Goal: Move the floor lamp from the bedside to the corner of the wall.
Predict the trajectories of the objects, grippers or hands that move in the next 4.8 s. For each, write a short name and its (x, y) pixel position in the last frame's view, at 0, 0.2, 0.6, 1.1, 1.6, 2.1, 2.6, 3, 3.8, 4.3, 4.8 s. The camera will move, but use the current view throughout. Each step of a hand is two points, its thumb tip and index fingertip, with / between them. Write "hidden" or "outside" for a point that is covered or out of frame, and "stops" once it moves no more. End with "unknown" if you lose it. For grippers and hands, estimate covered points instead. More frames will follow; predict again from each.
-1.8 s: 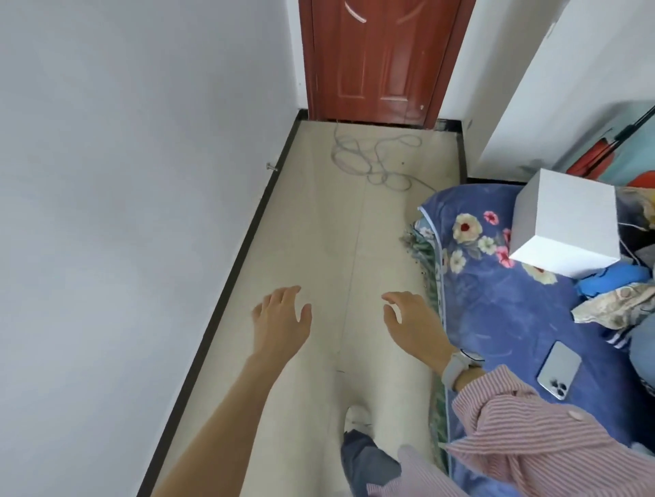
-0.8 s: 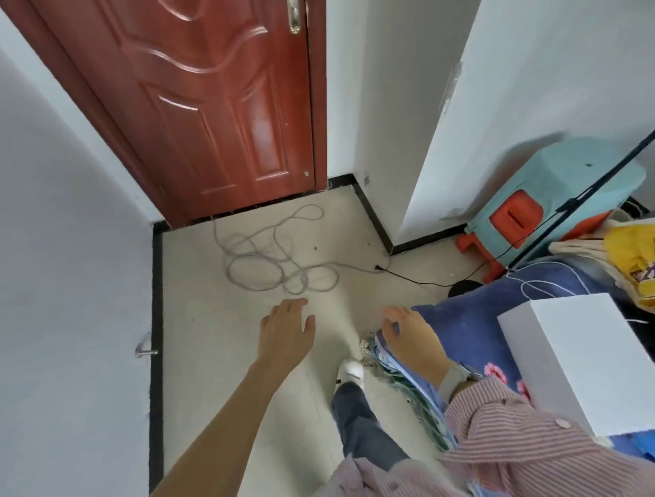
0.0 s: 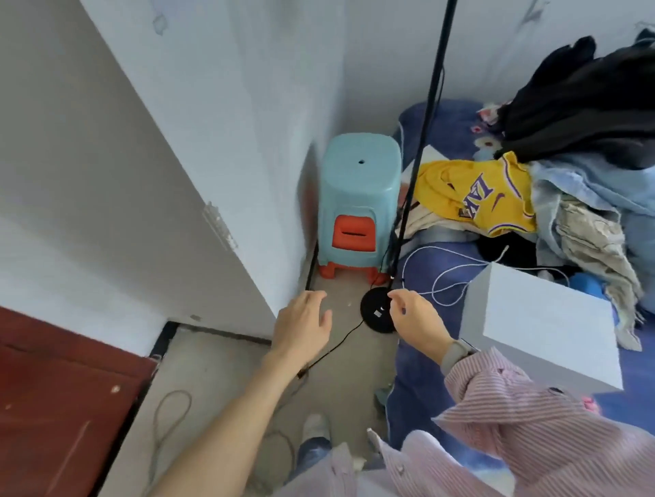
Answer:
black floor lamp: (422, 143) (422, 143) (422, 143) (420, 176) (424, 180) (429, 182) (428, 183) (429, 192) (428, 157) (481, 150) hidden
black power cord with inline switch: (389, 251) (389, 251) (389, 251) (389, 251) (388, 260) (410, 259) (386, 242) (384, 251) (374, 245) (417, 287) outside
left hand: (327, 306)/(323, 289) (337, 259)/(336, 245) (382, 218)/(382, 208) (406, 209)/(406, 208) (409, 209)/(409, 206) (406, 206)/(408, 208) (411, 202)/(413, 203) (409, 211)/(409, 210) (405, 186)/(404, 194) (483, 203)/(469, 226) unknown
right hand: (394, 302)/(387, 296) (407, 274)/(402, 268) (414, 243)/(415, 237) (397, 237)/(407, 224) (388, 239)/(399, 224) (413, 239)/(410, 239) (400, 234)/(395, 236) (391, 244)/(393, 248) (377, 240)/(380, 250) (402, 282)/(405, 316) outside

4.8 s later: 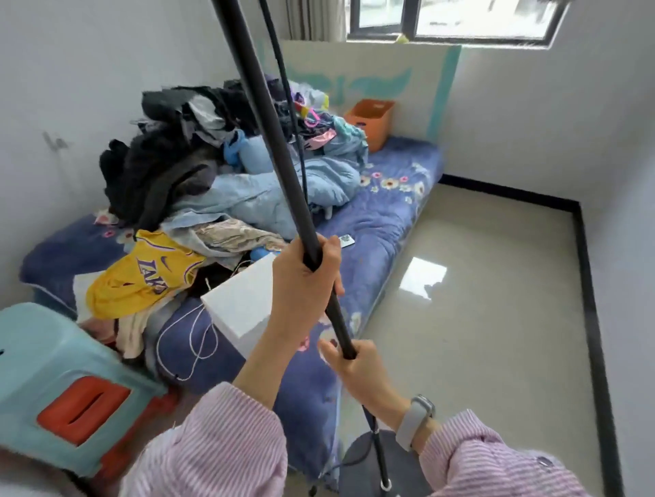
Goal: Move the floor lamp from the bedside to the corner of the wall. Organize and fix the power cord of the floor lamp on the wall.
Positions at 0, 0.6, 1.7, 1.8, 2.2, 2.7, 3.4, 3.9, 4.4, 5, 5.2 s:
black floor lamp: (304, 225) (551, 129) (635, 9) (633, 5) (622, 3) (638, 22) (633, 52) (622, 76) (614, 87) (624, 67) (630, 65)
black power cord with inline switch: (338, 323) (515, 222) (596, 80) (596, 75) (597, 64) (609, 75) (600, 105) (581, 137) (579, 143) (596, 118) (599, 117)
left hand: (342, 235)/(339, 259) (548, 154)/(539, 167) (627, 28)/(624, 34) (625, 25)/(623, 32) (622, 17)/(619, 22) (634, 38)/(632, 42) (620, 81)/(619, 83) (598, 124)/(598, 123) (594, 129)/(593, 129) (609, 103)/(610, 103) (615, 100)/(615, 101)
right hand: (323, 340)/(350, 374) (495, 247)/(526, 268) (582, 89)/(593, 97) (583, 86)/(593, 93) (586, 71)/(593, 79) (605, 79)/(605, 84) (637, 79)/(635, 80) (624, 79)/(624, 75) (614, 91)/(612, 91) (623, 77)/(620, 78) (629, 74)/(628, 74)

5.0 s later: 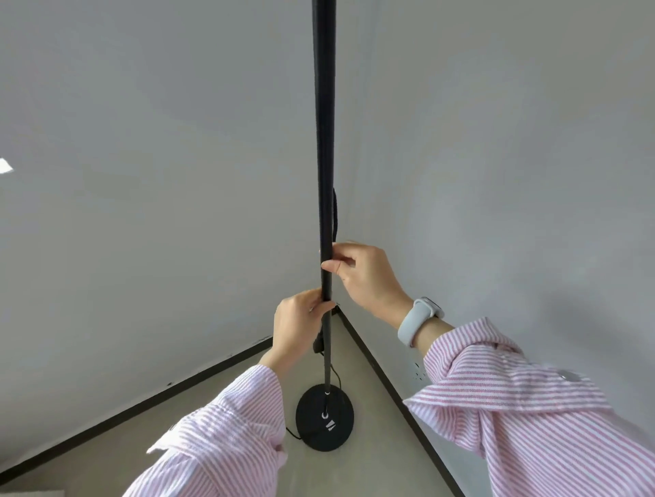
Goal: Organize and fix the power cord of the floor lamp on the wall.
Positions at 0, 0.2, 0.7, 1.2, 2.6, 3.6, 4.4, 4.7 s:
black floor lamp: (326, 275) (333, 261) (341, 268) (357, 256) (318, 284) stops
black power cord with inline switch: (336, 371) (340, 359) (354, 332) (358, 348) (367, 355) outside outside outside
left hand: (329, 301)/(331, 299) (335, 284)/(337, 287) (343, 287)/(350, 286) (354, 272)/(360, 265) (322, 282)/(327, 272) (422, 343)/(405, 337) outside outside
right hand: (326, 258)/(319, 255) (334, 240)/(329, 234) (343, 248)/(344, 247) (359, 244)/(359, 241) (360, 310)/(358, 312) (521, 466)/(513, 486) outside outside

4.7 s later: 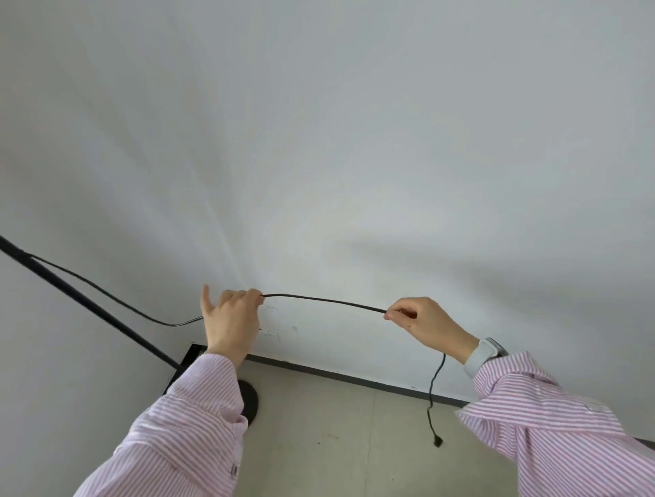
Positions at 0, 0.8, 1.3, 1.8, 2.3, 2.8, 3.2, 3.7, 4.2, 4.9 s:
black power cord with inline switch: (317, 299) (235, 296) (231, 300) (229, 302) (232, 302) (247, 309) (251, 309) (265, 312) (265, 308) (264, 305)
left hand: (248, 304)/(257, 304) (206, 319)/(210, 307) (221, 312)/(219, 303) (210, 311)/(216, 311) (209, 299)/(208, 303) (243, 309)/(243, 307) (234, 304)/(235, 304) (261, 309)/(259, 310) (260, 308)/(256, 313) (252, 305)/(252, 305)
right hand: (387, 312)/(384, 322) (262, 298)/(258, 302) (243, 301)/(241, 302) (238, 301)/(240, 303) (251, 315)/(251, 315) (254, 313)/(254, 319) (275, 320)/(273, 322) (274, 315)/(274, 314) (280, 304)/(281, 305) (296, 324)/(297, 329)

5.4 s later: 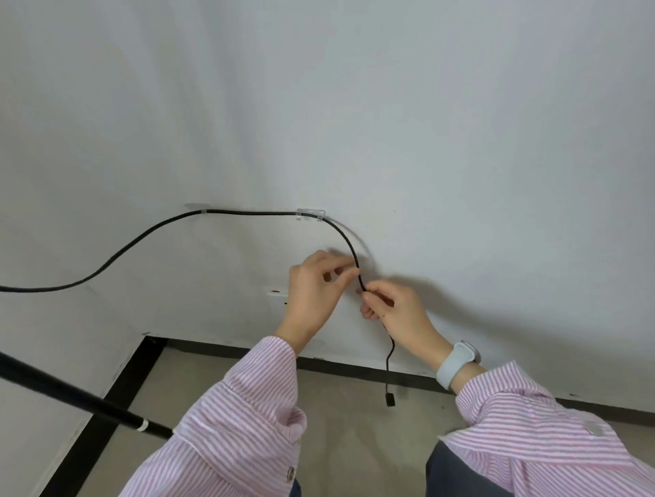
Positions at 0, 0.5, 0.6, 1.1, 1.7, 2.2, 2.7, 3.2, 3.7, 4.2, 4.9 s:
black power cord with inline switch: (302, 213) (300, 209) (301, 208) (305, 205) (368, 252) (377, 254) (382, 262) (386, 267) stops
left hand: (357, 266)/(356, 260) (349, 257)/(345, 258) (353, 262)/(351, 265) (345, 271)/(341, 270) (319, 372)/(325, 377) (292, 376)/(299, 375) (297, 365)/(303, 354) (288, 360)/(287, 357) (289, 360)/(290, 359) (287, 356)/(290, 357) (296, 342)/(293, 342)
right hand: (363, 294)/(356, 294) (378, 308)/(375, 314) (379, 304)/(375, 313) (349, 315)/(343, 311) (337, 323)/(333, 326) (341, 333)/(336, 332) (331, 351)/(328, 352) (329, 346)/(325, 350) (343, 365)/(329, 347) (348, 372)/(331, 347) (355, 374)/(341, 346)

